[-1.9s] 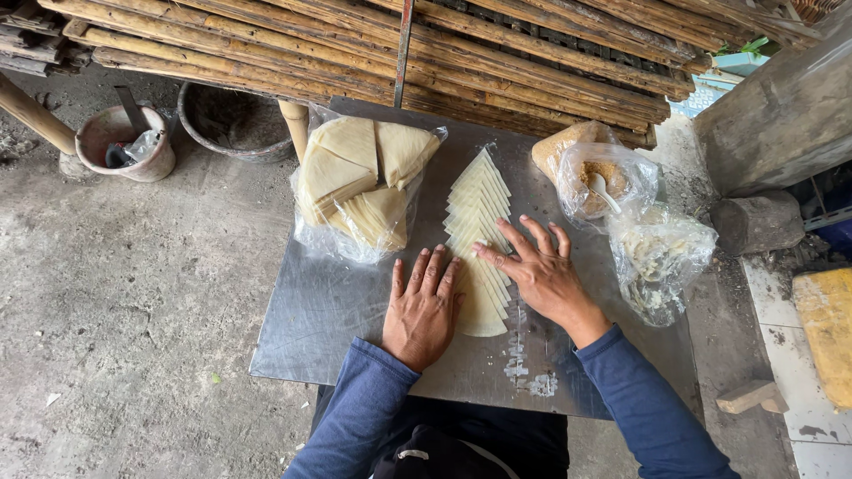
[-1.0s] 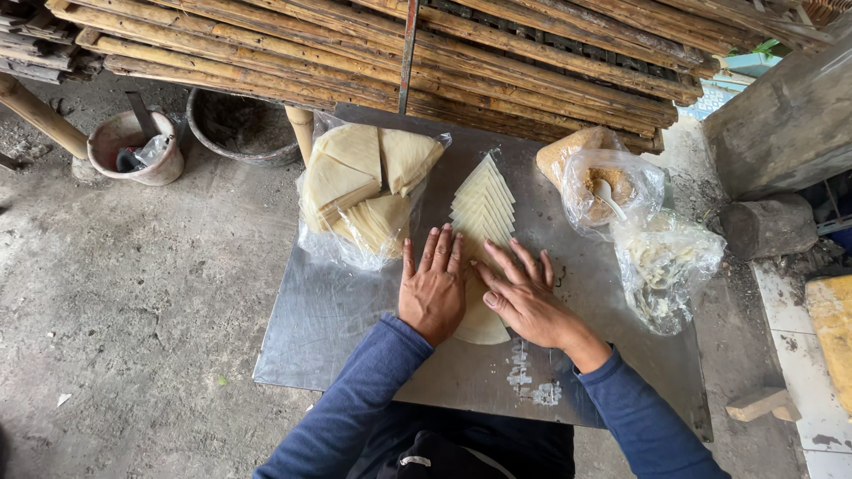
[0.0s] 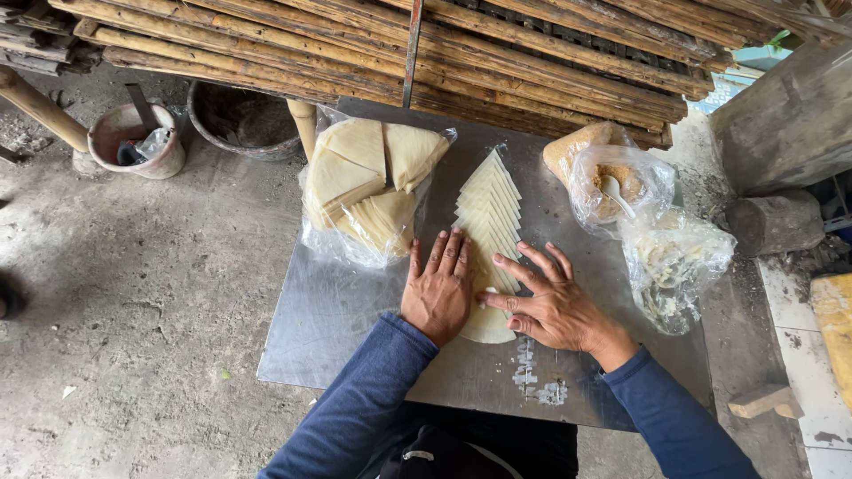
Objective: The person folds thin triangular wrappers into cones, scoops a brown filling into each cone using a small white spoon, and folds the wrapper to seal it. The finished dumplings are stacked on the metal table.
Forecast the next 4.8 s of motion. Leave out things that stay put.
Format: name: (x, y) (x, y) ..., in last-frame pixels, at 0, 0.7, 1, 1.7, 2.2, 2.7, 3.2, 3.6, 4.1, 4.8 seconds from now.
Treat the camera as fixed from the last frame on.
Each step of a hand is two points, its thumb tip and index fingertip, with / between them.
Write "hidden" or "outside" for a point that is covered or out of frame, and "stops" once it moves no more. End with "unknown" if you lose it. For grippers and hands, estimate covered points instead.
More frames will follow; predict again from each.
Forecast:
left hand: (471, 283)/(463, 239) (469, 274)/(463, 237) (468, 272)/(463, 238) (471, 249)/(469, 213) stops
right hand: (508, 327)/(487, 301) (503, 261)/(484, 243) (502, 244)/(488, 222) (524, 224)/(507, 200) (529, 208)/(481, 225) (503, 231)/(492, 217) (500, 264)/(490, 230) (502, 235)/(487, 212) (511, 215)/(490, 189) (505, 247)/(504, 203)

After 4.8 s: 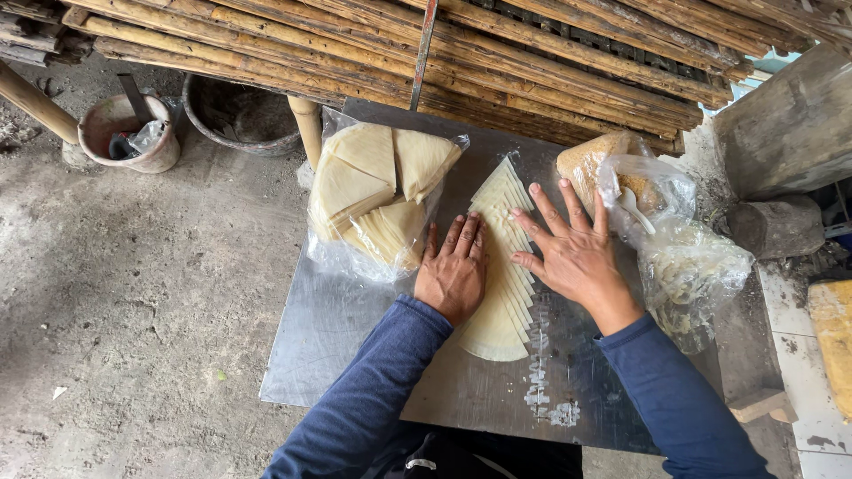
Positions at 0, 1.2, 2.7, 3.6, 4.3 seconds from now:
right hand: (514, 257)/(514, 211) (507, 229)/(500, 196) (513, 200)/(497, 178) (508, 201)/(502, 174) (509, 215)/(496, 189)

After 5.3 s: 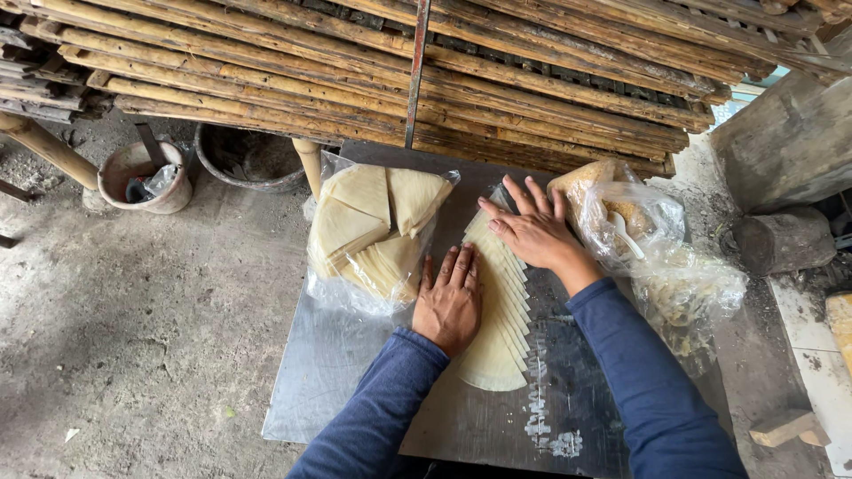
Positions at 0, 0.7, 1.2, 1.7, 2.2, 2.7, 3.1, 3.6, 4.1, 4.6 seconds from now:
small white spoon: (623, 233) (623, 233) (623, 233) (623, 233) (623, 233) (616, 222) (622, 213) (633, 221) (597, 287) (498, 381)
thin triangular wrapper: (493, 362) (493, 362) (493, 362) (493, 362) (493, 362) (489, 366) (487, 370) (487, 371) (484, 382) (479, 384)
left hand: (476, 287)/(472, 252) (475, 285)/(472, 251) (475, 285)/(470, 249) (471, 280)/(470, 249) (456, 356)/(449, 335) (461, 368)/(448, 361) (457, 366)/(449, 360) (459, 367)/(449, 359) (456, 382)/(448, 368) (449, 382)/(441, 371)
right hand: (494, 222)/(484, 203) (501, 214)/(494, 198) (522, 218)/(522, 194) (491, 398)/(490, 352) (538, 354)/(552, 317) (619, 228)/(640, 203) (633, 229)/(635, 220) (652, 228)/(649, 225) (629, 307)/(624, 293) (533, 392)/(529, 366)

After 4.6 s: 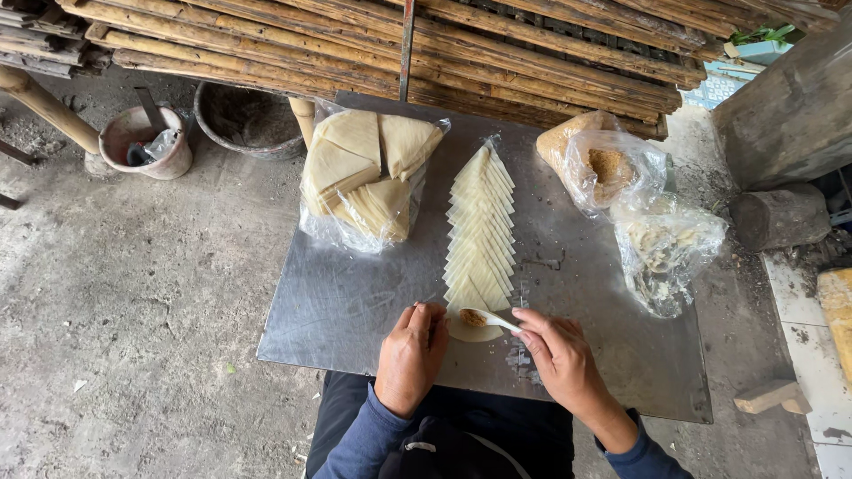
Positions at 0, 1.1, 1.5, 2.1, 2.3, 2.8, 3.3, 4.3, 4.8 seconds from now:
small white spoon: (490, 319) (630, 193) (618, 179) stops
left hand: (444, 321)/(437, 311) (443, 323)/(440, 312) (443, 326)/(442, 314) (447, 324)/(449, 315) (453, 322)/(453, 315) (464, 323)/(461, 309) (464, 328)/(467, 317) (466, 338)/(465, 318) (462, 335)/(466, 316)
right hand: (524, 335)/(521, 310) (649, 217)/(667, 197) (590, 243)/(606, 215) (499, 332)/(494, 303) (504, 330)/(504, 305) (487, 325)/(495, 290) (482, 328)/(485, 308) (481, 338)/(476, 318) (480, 335)/(476, 318)

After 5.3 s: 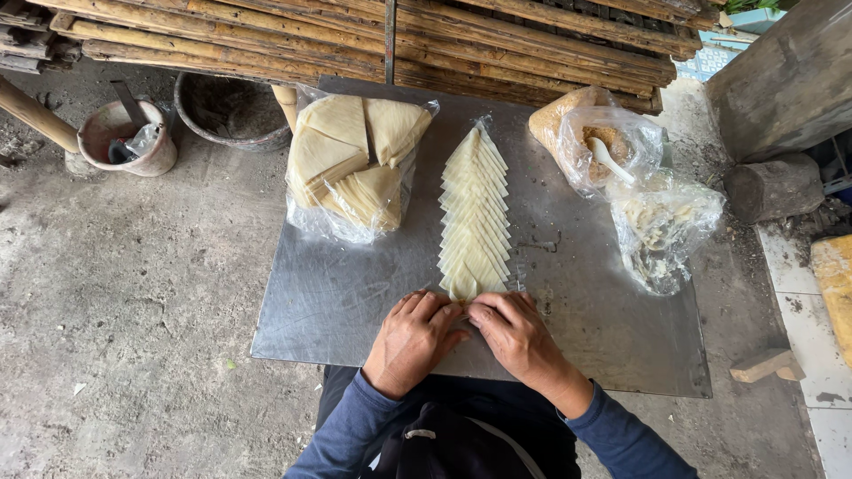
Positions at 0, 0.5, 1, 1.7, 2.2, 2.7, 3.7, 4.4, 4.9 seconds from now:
thin triangular wrapper: (463, 295) (470, 314) (474, 315) (474, 309) (472, 309) (472, 311) (473, 309) (472, 311) (484, 313)
right hand: (475, 319)/(470, 308) (483, 331)/(476, 317) (482, 324)/(481, 314) (477, 334)/(480, 320) (475, 327)/(476, 313) (475, 320)/(479, 311) (480, 322)/(482, 311) (466, 330)/(475, 283) (482, 324)/(484, 304)

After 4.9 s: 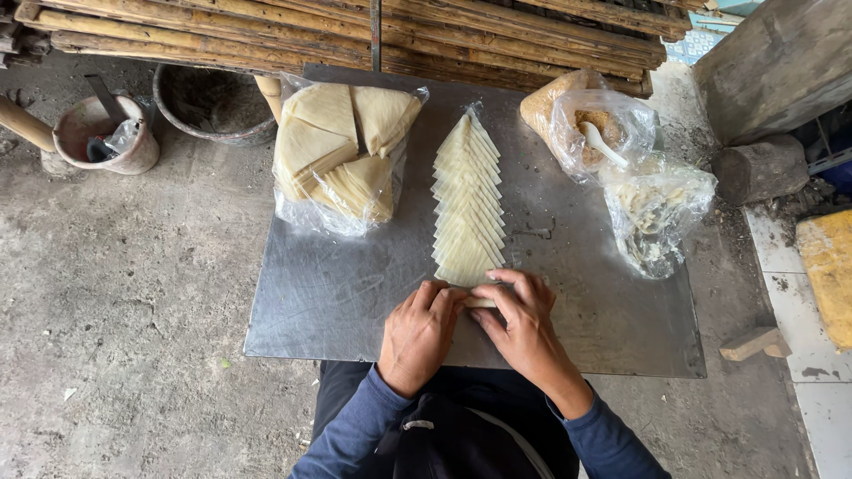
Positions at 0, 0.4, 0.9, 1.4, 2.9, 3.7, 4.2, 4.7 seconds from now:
thin triangular wrapper: (478, 302) (489, 324) (488, 382) hidden hidden hidden hidden hidden
thin triangular wrapper: (466, 262) (466, 262) (466, 262) (466, 262) (466, 256) (470, 265) (458, 264) (493, 237)
left hand: (459, 306)/(460, 294) (476, 331)/(474, 315) (441, 288)/(432, 269) (446, 281)/(435, 264) (448, 267)/(443, 261) (445, 269)/(444, 260) (447, 261)/(437, 247) (447, 269)/(445, 259)
right hand: (476, 314)/(478, 293) (486, 334)/(492, 316) (493, 385)/(495, 387) (494, 357)/(487, 362) (468, 298)/(463, 273) (528, 287)/(508, 263) (464, 283)/(464, 258) (508, 220)/(518, 203)

